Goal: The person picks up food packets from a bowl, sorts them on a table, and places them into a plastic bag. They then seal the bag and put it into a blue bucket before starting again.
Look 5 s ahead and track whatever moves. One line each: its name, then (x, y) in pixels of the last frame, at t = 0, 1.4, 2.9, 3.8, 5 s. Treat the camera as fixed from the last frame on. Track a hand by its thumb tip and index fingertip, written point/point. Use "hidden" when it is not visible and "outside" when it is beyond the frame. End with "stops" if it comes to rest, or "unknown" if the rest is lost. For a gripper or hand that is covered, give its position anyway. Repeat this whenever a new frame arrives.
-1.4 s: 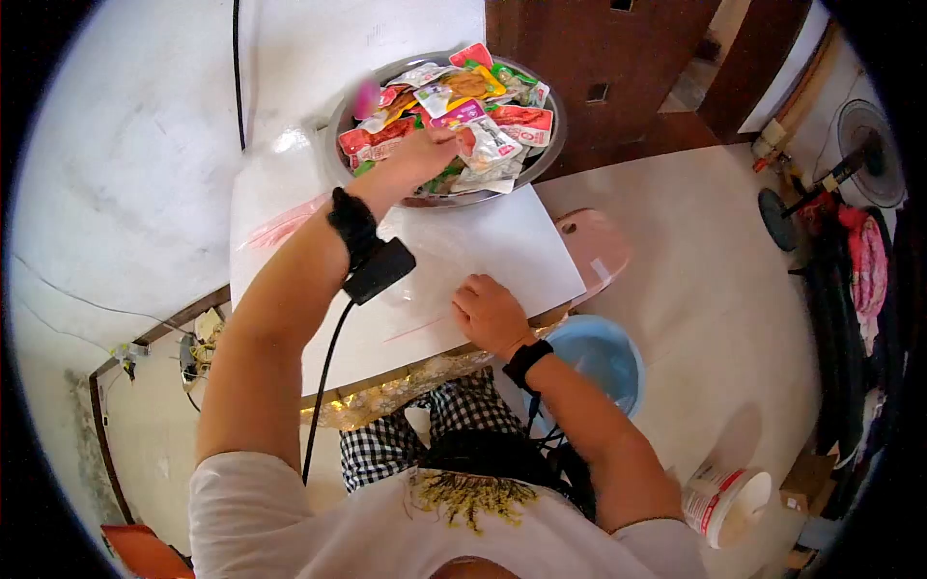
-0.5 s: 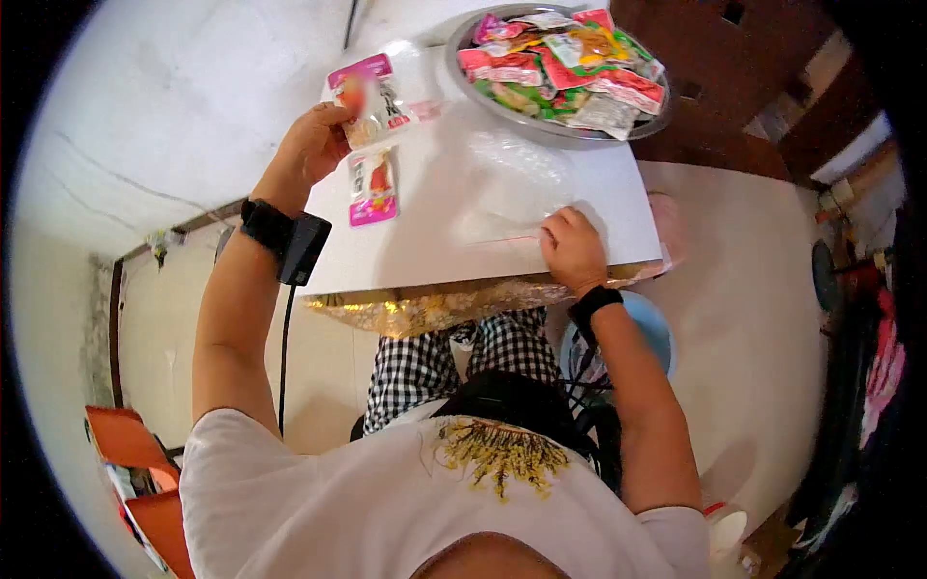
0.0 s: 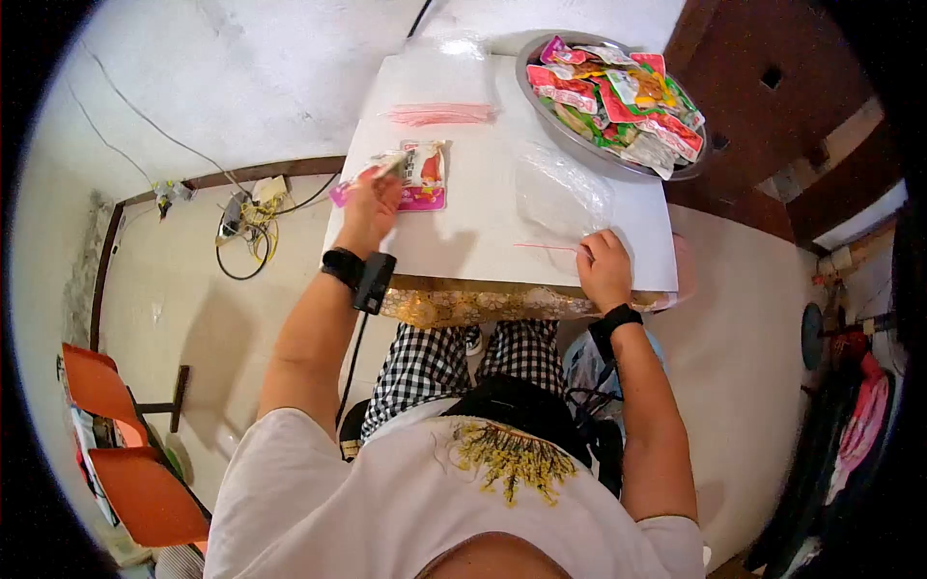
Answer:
purple and white snack packet: (369, 175) (414, 151) stops
red snack packet: (562, 88) (562, 88) (429, 142) hidden (429, 169)
red snack packet: (674, 136) (674, 136) (674, 136) (674, 136) (416, 87)
left hand: (371, 172)/(380, 171) (468, 137)/(458, 102) (413, 159)/(419, 152) (661, 147)/(670, 139) (400, 73)/(408, 73)

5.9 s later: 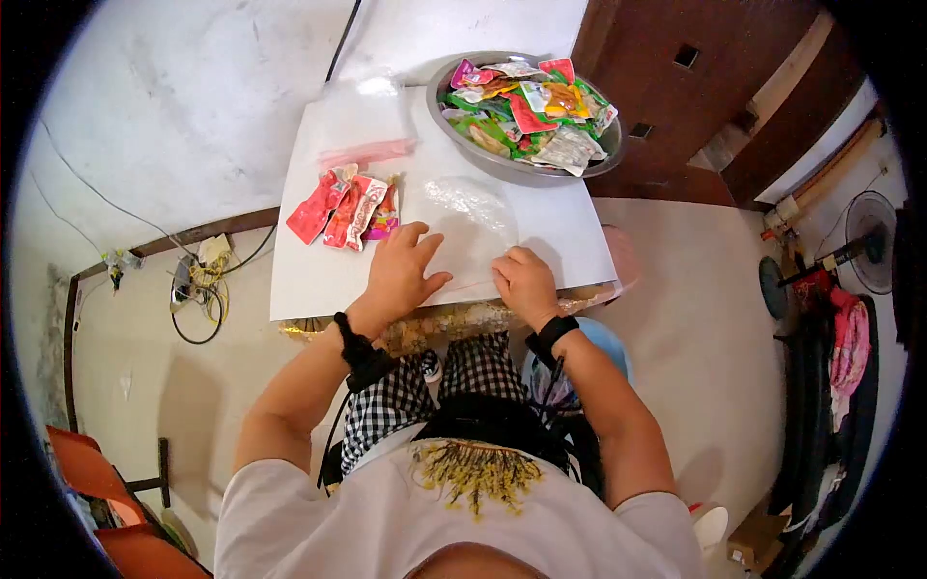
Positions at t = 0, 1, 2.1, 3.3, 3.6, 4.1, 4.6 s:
clear zip bag: (468, 229) (445, 224) (444, 224) (437, 228) (427, 236) (428, 239) (446, 245)
red snack packet: (355, 211) (356, 206) (364, 281) (316, 292) (409, 339) (416, 314) (419, 264)
left hand: (444, 275)/(439, 238) (358, 241)/(340, 221) (335, 280)/(345, 263) (302, 311)/(309, 284) (383, 351)/(396, 326) (395, 329)/(410, 302) (413, 281)/(411, 280)
right hand: (497, 274)/(499, 270) (468, 282)/(464, 274) (468, 280)/(472, 278) (464, 279)/(467, 276) (456, 284)/(459, 281) (455, 292)/(455, 287) (457, 305)/(454, 300)

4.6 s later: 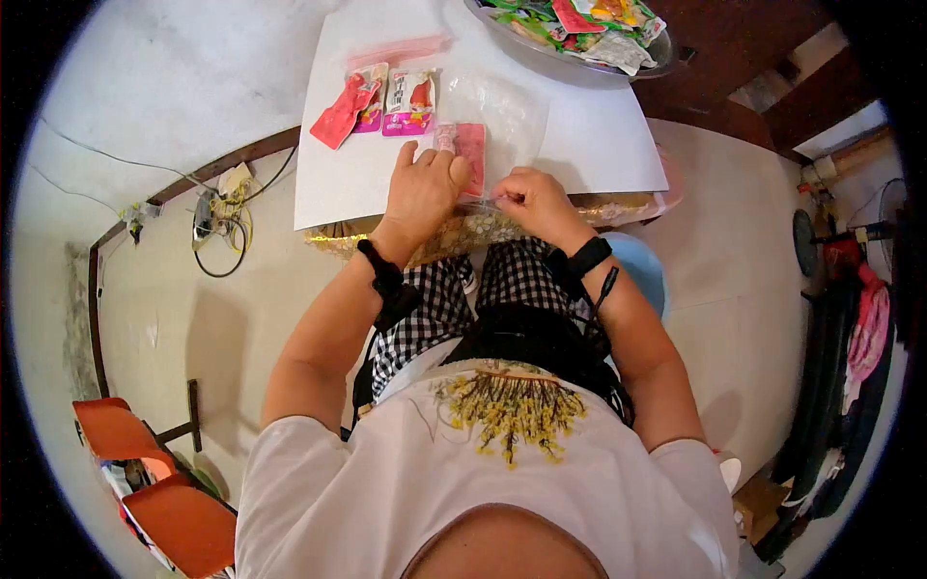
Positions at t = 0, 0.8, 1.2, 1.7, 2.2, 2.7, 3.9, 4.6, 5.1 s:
clear zip bag: (490, 138) (497, 133) (505, 124) (491, 132) (490, 131) (494, 126) (499, 118) (484, 132) (493, 127)
red snack packet: (461, 156) (471, 120) (481, 101) stops
red snack packet: (342, 111) (342, 111) (342, 111) (350, 104) (340, 133) (453, 215) (522, 119) (537, 125) (537, 125)
left hand: (454, 175)/(452, 173) (459, 165)/(461, 161) (459, 132)/(465, 125) (354, 130)/(335, 106) (320, 153)/(327, 149) (427, 222)/(436, 225) (504, 149)/(505, 135) (399, 147)/(401, 154) (368, 112)/(341, 114)
right hand: (503, 202)/(499, 196) (511, 199)/(508, 193) (511, 200)/(507, 188) (509, 199)/(508, 191) (509, 195)/(513, 188) (504, 184)/(508, 179) (515, 189)/(514, 183) (504, 196)/(506, 192) (503, 196)/(506, 193)

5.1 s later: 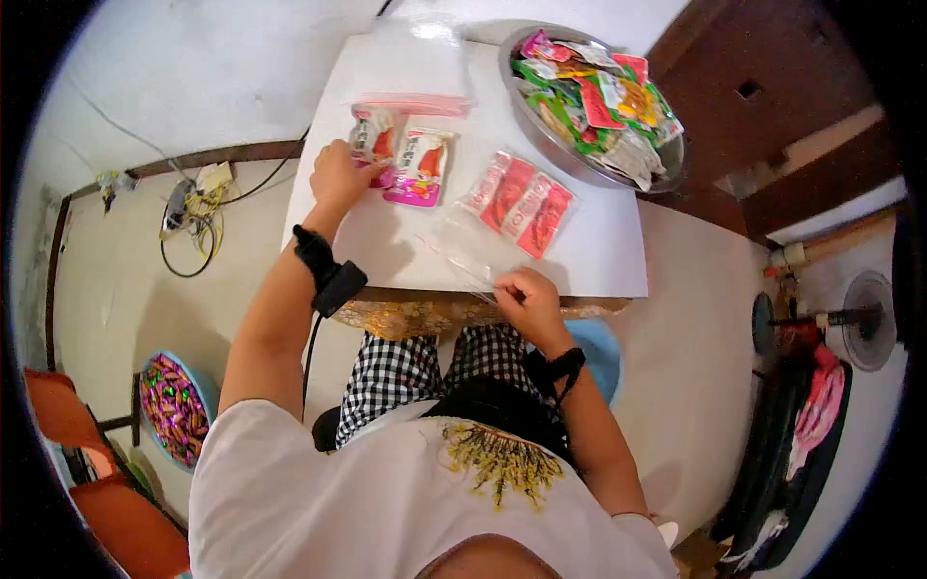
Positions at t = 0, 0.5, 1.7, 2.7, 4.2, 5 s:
clear zip bag: (503, 219) (518, 223) (510, 222) (519, 223) (548, 226) (549, 230)
purple and white snack packet: (374, 143) (402, 272) (495, 199) (506, 196) stops
purple and white snack packet: (420, 166) (420, 166) (420, 166) (374, 206) (545, 213) (547, 221)
left hand: (375, 165)/(347, 160) (373, 283)/(378, 274) (487, 231)/(492, 197) (363, 220)/(358, 205) (509, 271)/(513, 256) (644, 208)/(637, 180)
right hand: (498, 291)/(502, 287) (514, 276)/(517, 272) (500, 291)/(500, 287) (520, 283)/(525, 280) (526, 295)/(527, 291) (519, 286)/(520, 285)

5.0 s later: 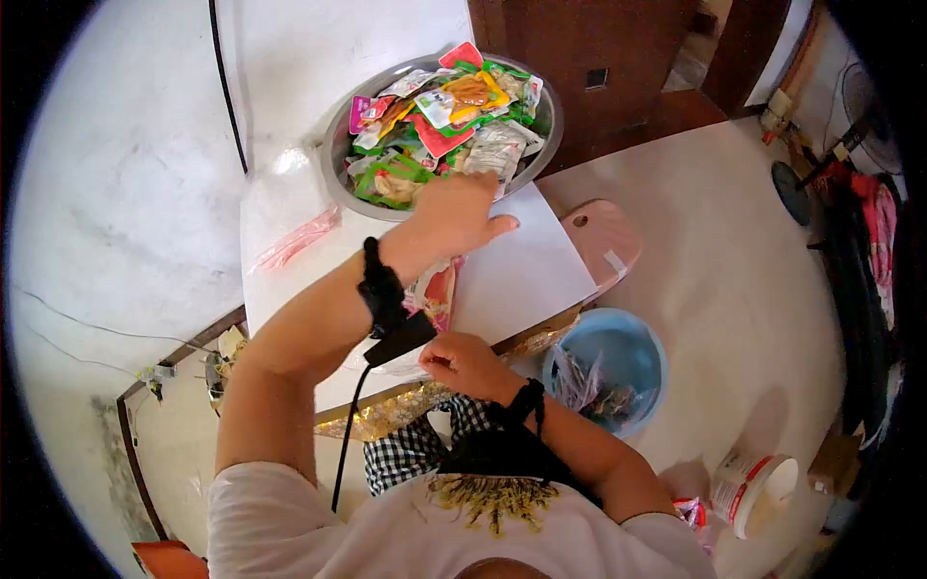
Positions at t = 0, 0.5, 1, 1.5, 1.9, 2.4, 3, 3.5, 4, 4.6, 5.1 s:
clear zip bag: (432, 297) (410, 304) (396, 314) (382, 328) (378, 332) (377, 320) (389, 301) (388, 303) (388, 310) (391, 314) (382, 326)
purple and white snack packet: (492, 153) (357, 182) (299, 351) (307, 400) (377, 369) (388, 309) (396, 291) (395, 277) stops
left hand: (506, 218)/(487, 191) (299, 197)/(318, 196) (275, 372)/(282, 369) (286, 422)/(291, 409) (351, 400)/(353, 380) (372, 357)/(366, 332) (372, 342)/(380, 324) (374, 324)/(373, 292) (383, 327)/(378, 293) (386, 353)/(377, 320) (335, 374)/(346, 358)
right hand: (426, 365)/(429, 362) (424, 361)/(427, 356) (421, 360)/(426, 356) (401, 361)/(408, 357) (395, 365)/(399, 360) (395, 374)/(397, 370) (400, 367)/(402, 362) (404, 366)/(402, 363) (402, 375)/(402, 371) (419, 375)/(418, 371) (423, 390)/(408, 378)

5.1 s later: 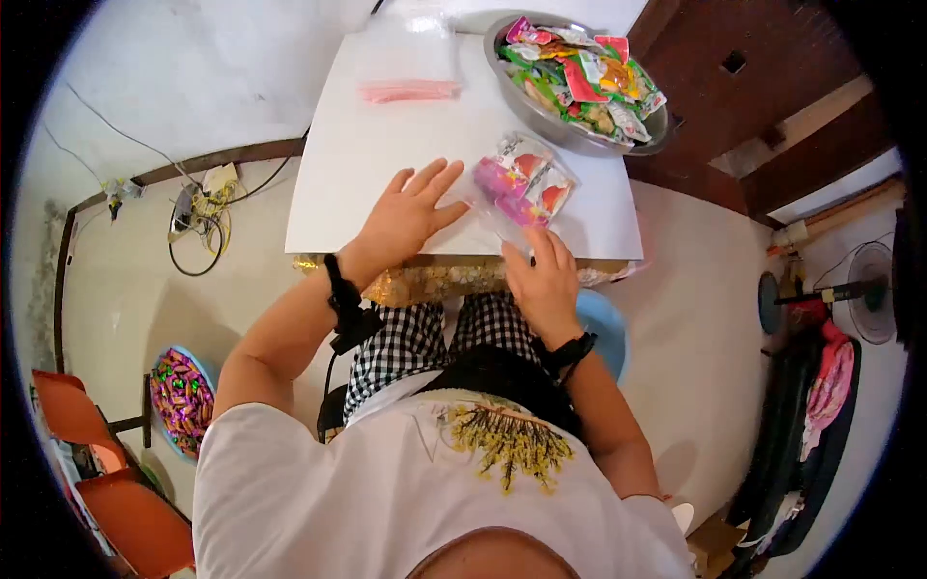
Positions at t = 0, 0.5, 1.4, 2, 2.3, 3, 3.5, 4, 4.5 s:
clear zip bag: (514, 188) (520, 185) (464, 223) (463, 228) (462, 227) (459, 218) (448, 212) (445, 234) (440, 218)
left hand: (433, 211)/(459, 200) (448, 176)/(448, 171) (376, 179)/(370, 175) (376, 171)/(364, 172) (373, 167)/(364, 165) (369, 167)/(374, 164) (350, 136)/(352, 122) (495, 171)/(482, 156) (394, 173)/(391, 167)
right hand: (516, 262)/(513, 244) (580, 217)/(582, 215) (555, 188)/(570, 188) (560, 190)/(584, 190) (555, 181)/(579, 183) (546, 164)/(540, 162) (538, 151)/(531, 156) (521, 163)/(520, 167) (522, 155)/(519, 164)

